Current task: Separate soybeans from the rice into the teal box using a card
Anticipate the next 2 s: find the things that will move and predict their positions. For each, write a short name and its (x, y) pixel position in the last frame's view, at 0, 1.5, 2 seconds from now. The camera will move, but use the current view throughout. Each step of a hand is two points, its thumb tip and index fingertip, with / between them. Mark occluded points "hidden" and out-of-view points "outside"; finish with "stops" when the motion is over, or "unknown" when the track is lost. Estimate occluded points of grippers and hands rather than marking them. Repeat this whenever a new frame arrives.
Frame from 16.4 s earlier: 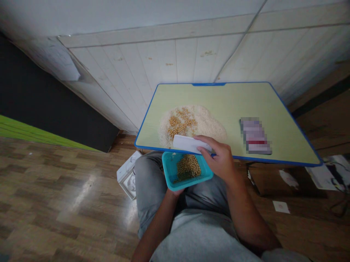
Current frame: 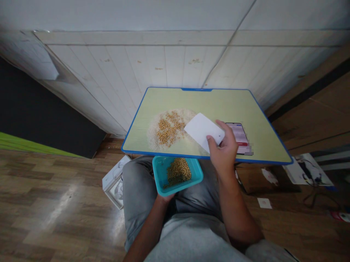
white plastic card: (204, 132) (199, 119) (200, 121)
right hand: (207, 139)/(212, 125) (205, 125)/(212, 113) (207, 127)/(206, 122)

